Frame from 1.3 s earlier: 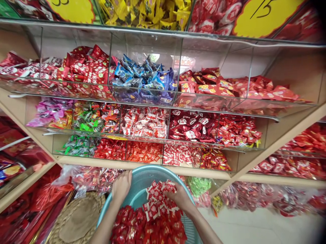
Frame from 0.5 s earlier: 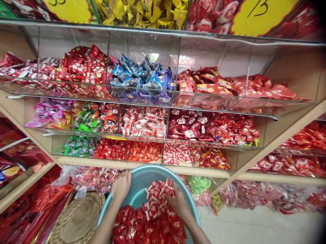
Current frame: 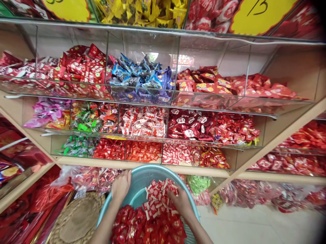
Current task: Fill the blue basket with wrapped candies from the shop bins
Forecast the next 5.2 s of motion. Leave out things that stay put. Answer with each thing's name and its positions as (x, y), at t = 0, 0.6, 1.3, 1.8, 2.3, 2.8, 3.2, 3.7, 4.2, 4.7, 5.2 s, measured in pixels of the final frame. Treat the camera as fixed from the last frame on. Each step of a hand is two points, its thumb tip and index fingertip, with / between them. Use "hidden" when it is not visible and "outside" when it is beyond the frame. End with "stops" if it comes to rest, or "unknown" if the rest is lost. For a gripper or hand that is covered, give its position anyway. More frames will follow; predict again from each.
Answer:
right hand: (170, 190)/(170, 185) (172, 187)/(168, 191) (170, 194)/(169, 190) (166, 187)/(165, 182) (167, 185)/(167, 180) (169, 185)/(170, 182) (169, 190)/(170, 189) (165, 197)/(167, 192) (173, 189)/(174, 188) (172, 192)/(174, 193) (167, 185)/(167, 185)

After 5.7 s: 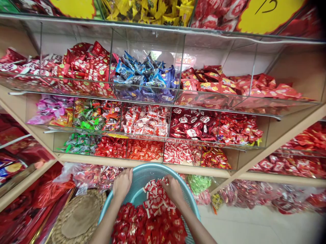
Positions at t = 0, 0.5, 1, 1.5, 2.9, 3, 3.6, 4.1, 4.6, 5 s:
right hand: (163, 182)/(164, 179) (165, 178)/(168, 175) (178, 184)/(176, 186) (177, 192)/(175, 191) (173, 196)/(172, 195) (174, 194)/(173, 194) (171, 187)/(172, 192) (163, 179)/(163, 181) (174, 185)/(172, 175) (173, 189)/(174, 180)

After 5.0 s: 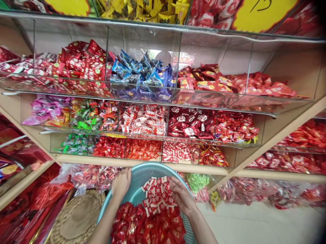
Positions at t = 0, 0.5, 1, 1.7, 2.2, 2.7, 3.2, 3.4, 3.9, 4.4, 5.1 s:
right hand: (172, 187)/(172, 178) (172, 182)/(170, 179) (180, 167)/(179, 163) unknown

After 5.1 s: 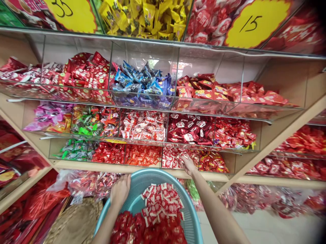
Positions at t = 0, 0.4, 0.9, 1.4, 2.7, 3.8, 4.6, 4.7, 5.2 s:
handful of red-and-white wrapped candies: (182, 160) (183, 167) (179, 195) (170, 194) hidden hidden hidden hidden hidden
right hand: (179, 155)/(182, 155) (179, 166)/(179, 164) (174, 197)/(172, 196) (166, 195)/(165, 193) (181, 201)/(178, 198) (181, 200)/(179, 196) (176, 198)/(174, 193) (176, 198)/(173, 194) (177, 197)/(176, 195)

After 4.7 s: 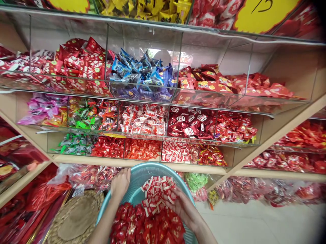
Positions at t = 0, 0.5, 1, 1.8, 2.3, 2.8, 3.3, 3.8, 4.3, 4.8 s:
right hand: (175, 190)/(173, 186) (176, 189)/(175, 187) (176, 190)/(174, 186) (176, 189)/(176, 187) (169, 185)/(169, 183) (168, 180)/(167, 179) (168, 179)/(169, 175) (169, 180)/(170, 175) (170, 181)/(169, 180) (164, 180)/(164, 180)

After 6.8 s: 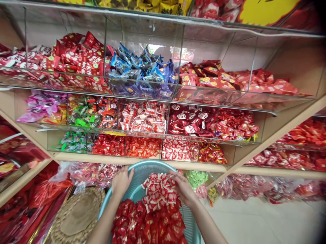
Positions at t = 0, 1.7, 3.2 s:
right hand: (172, 176)/(170, 171) (166, 155)/(175, 149) (174, 149)/(176, 148)

